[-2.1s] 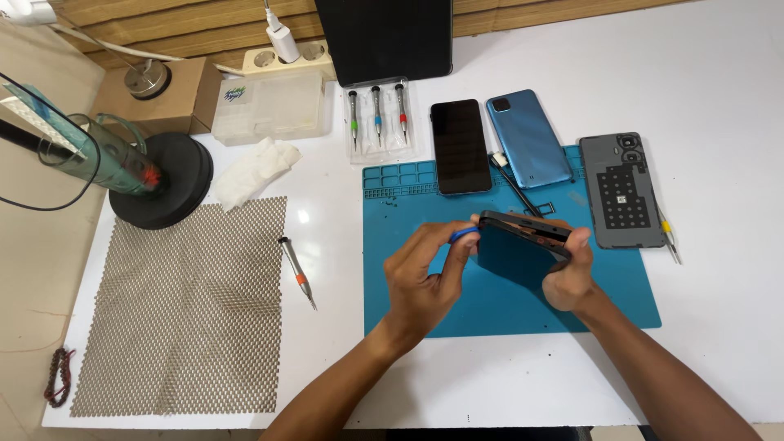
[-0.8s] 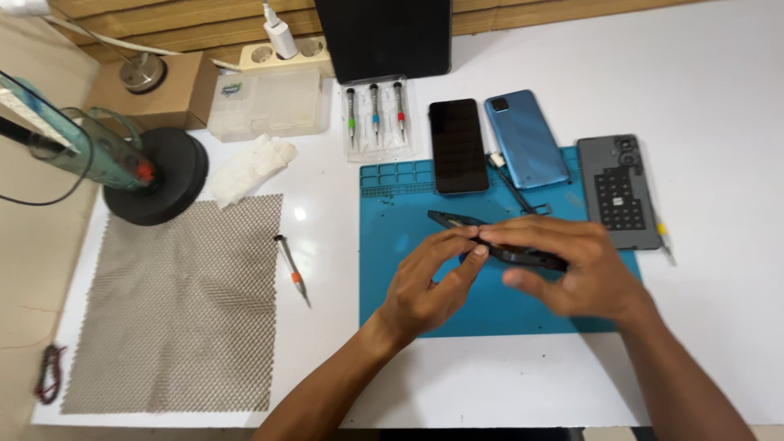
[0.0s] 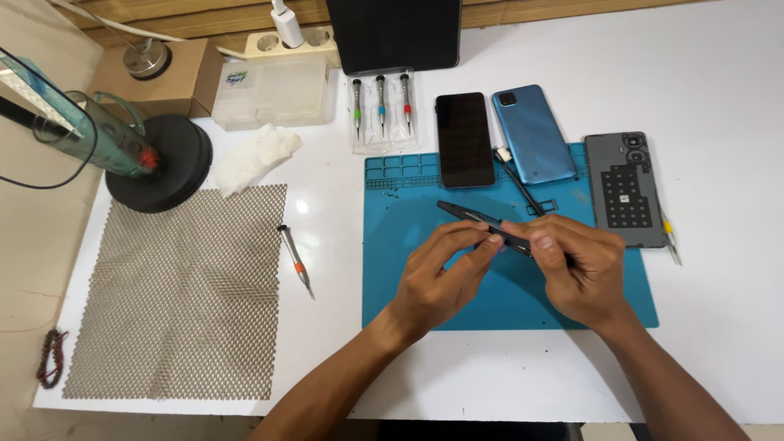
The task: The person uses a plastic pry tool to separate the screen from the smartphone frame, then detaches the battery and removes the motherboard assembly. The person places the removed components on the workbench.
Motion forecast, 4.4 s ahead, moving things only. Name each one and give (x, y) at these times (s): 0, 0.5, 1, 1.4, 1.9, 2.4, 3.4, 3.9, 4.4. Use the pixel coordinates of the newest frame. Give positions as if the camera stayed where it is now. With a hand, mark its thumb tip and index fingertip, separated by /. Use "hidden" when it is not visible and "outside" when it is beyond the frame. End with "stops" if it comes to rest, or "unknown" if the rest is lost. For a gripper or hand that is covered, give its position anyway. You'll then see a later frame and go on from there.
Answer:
black smartphone without back cover: (505, 233) (515, 225) (539, 215) (533, 214) stops
blue plastic pry pick: (478, 240) (477, 230) (464, 208) (459, 203) (454, 197) (449, 197) (449, 197) (460, 200) (453, 198)
left hand: (498, 250)/(498, 241) (478, 235)/(478, 220) (464, 216)/(468, 198) (455, 211)/(461, 197) (448, 204)/(453, 188) (445, 200)/(452, 183) (449, 202)/(452, 186) (452, 206)/(463, 190) (445, 203)/(453, 187)
right hand: (537, 230)/(515, 235) (566, 211)/(532, 220) (616, 188)/(579, 233) (610, 191)/(565, 218) (612, 187)/(578, 226) (613, 179)/(596, 237) (610, 182)/(566, 216) (608, 183)/(563, 218) (602, 182)/(565, 219)

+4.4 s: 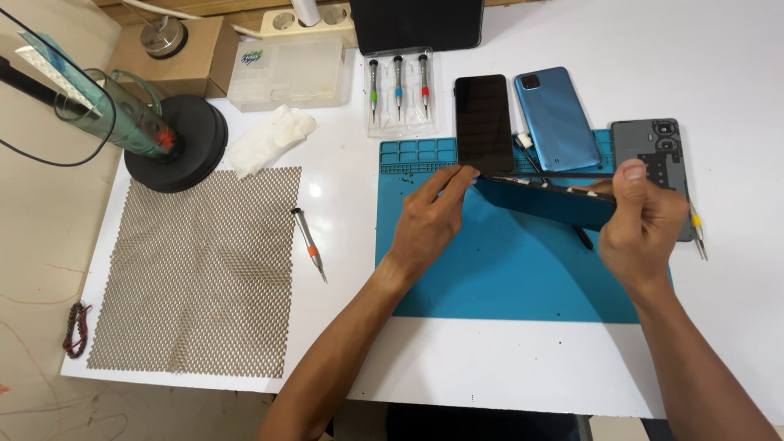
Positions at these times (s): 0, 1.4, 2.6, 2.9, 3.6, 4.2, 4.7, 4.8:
black smartphone without back cover: (549, 200) (556, 193) (566, 192) (562, 191) (487, 211) (495, 212) stops
blue plastic pry pick: (473, 179) (468, 169) (433, 175) (397, 179) stops
left hand: (464, 185)/(472, 169) (463, 175)/(472, 161) (437, 180)/(432, 157) (394, 175)/(396, 164) (473, 204)/(427, 161) (509, 246)/(453, 135) (509, 248)/(465, 131) (508, 247)/(467, 131)
right hand: (633, 166)/(589, 205) (647, 157)/(618, 218) (670, 151)/(637, 199) (670, 164)/(621, 187) (561, 245)/(517, 234) (500, 230)/(502, 185) (506, 217)/(502, 212) (507, 215)/(504, 214)

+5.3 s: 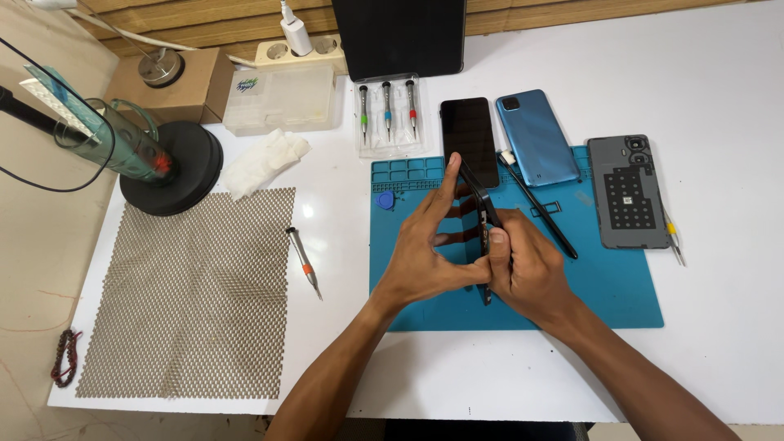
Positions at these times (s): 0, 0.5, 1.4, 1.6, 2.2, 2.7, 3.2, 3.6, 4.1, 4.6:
black smartphone without back cover: (479, 230) (474, 225) (476, 222) (464, 226) (454, 219) (470, 216) (525, 214) (528, 213) (532, 212) (535, 210)
blue plastic pry pick: (386, 200) (386, 200) (386, 200) (386, 200) (386, 200) (386, 200) (386, 200) (381, 207) (401, 203) (445, 222)
left hand: (489, 264)/(457, 155) (484, 264)/(454, 161) (490, 266)/(456, 162) (472, 244)/(422, 151) (441, 216)/(392, 178) (459, 227)/(421, 198) (482, 251)/(433, 213) (381, 208)/(380, 199) (408, 206)/(404, 195) (448, 233)/(449, 220)
right hand: (490, 230)/(487, 225) (482, 242)/(484, 194) (485, 245)/(484, 188) (479, 240)/(477, 190) (503, 229)/(525, 239) (503, 233)/(526, 211) (554, 207)/(580, 209) (554, 206)/(580, 209) (567, 188)/(584, 198) (560, 192)/(583, 200)

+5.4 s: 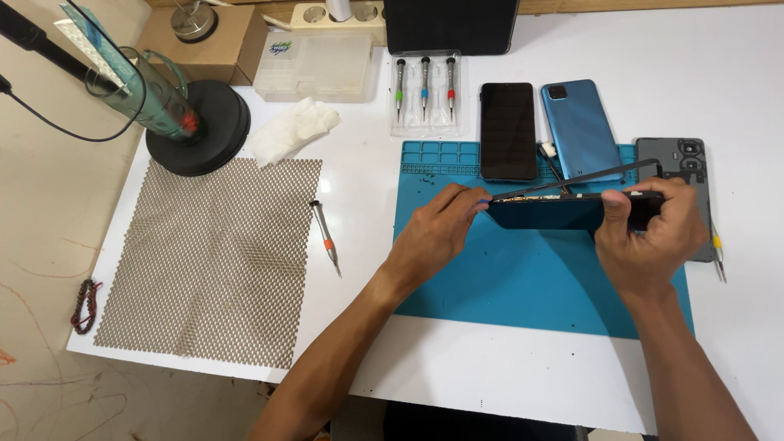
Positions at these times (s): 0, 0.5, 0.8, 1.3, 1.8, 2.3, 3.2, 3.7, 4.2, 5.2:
blue plastic pry pick: (481, 203) (479, 197) (480, 208) (469, 196) (468, 193) (476, 192) (475, 190) (480, 196) (483, 207) (485, 200)
left hand: (485, 212)/(486, 196) (485, 203)/(488, 190) (490, 210)/(492, 205) (481, 199)/(482, 188) (478, 200)/(479, 189) (479, 200)/(481, 187) (482, 195)/(486, 182) (491, 198)/(493, 189) (495, 208)/(491, 206) (496, 201)/(489, 208)
right hand: (601, 196)/(638, 202) (611, 190)/(641, 202) (618, 182)/(643, 197) (609, 186)/(637, 196) (597, 191)/(638, 201) (583, 203)/(636, 207) (580, 201)/(635, 210) (587, 190)/(641, 203) (595, 181)/(642, 196) (610, 172)/(644, 195)

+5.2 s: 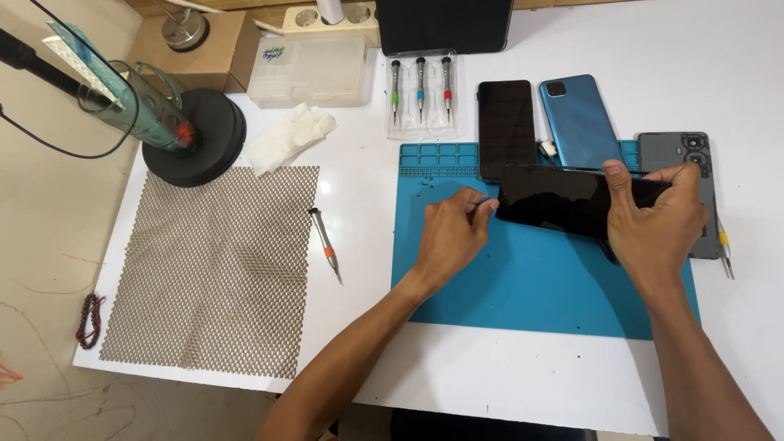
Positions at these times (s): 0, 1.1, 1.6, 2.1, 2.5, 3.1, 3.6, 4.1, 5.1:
black smartphone without back cover: (583, 201) (585, 200) (571, 191) (520, 215) (478, 207) (459, 225) (462, 239) (486, 261) (514, 260)
blue plastic pry pick: (483, 202) (473, 250) (461, 228) stops
orange-banded precision screwdriver: (325, 244) (325, 244) (325, 244) (325, 244) (325, 244) (325, 244) (325, 244) (325, 244) (351, 228)
left hand: (494, 204)/(487, 210) (482, 255)/(480, 253) (451, 202)/(441, 206) (461, 197)/(442, 165) (463, 218)/(419, 137) (441, 230)/(422, 135) (432, 234)/(487, 180) (465, 214)/(499, 246) (360, 235)/(345, 206)
right hand: (608, 171)/(644, 194) (616, 165)/(648, 187) (585, 186)/(635, 194) (521, 247)/(567, 244) (487, 285)/(514, 251) (518, 292)/(529, 279) (476, 232)/(502, 161) (533, 244)/(529, 227) (543, 261)/(581, 228)

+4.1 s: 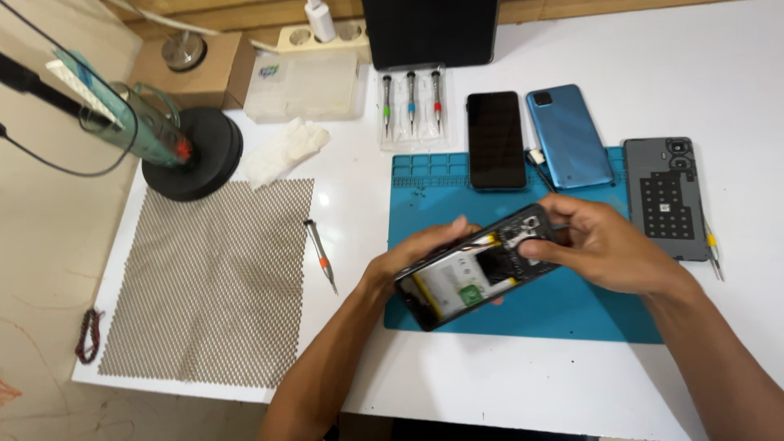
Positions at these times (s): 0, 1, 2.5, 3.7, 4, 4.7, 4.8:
black smartphone without back cover: (478, 267) (506, 267) (452, 252) stops
orange-banded precision screwdriver: (321, 254) (346, 238) (479, 217) (505, 222) (493, 224) (501, 218) (501, 216)
left hand: (456, 222)/(491, 252) (356, 245)/(341, 217) (487, 234)/(480, 189) (508, 245)/(517, 200) (492, 233)/(512, 198) (509, 239)/(513, 195) (512, 236)/(515, 191)
right hand: (523, 249)/(519, 234) (535, 267)/(572, 234) (487, 303)/(501, 223) (482, 301)/(503, 237) (482, 304)/(502, 232) (492, 254)/(514, 204) (494, 247)/(515, 206)

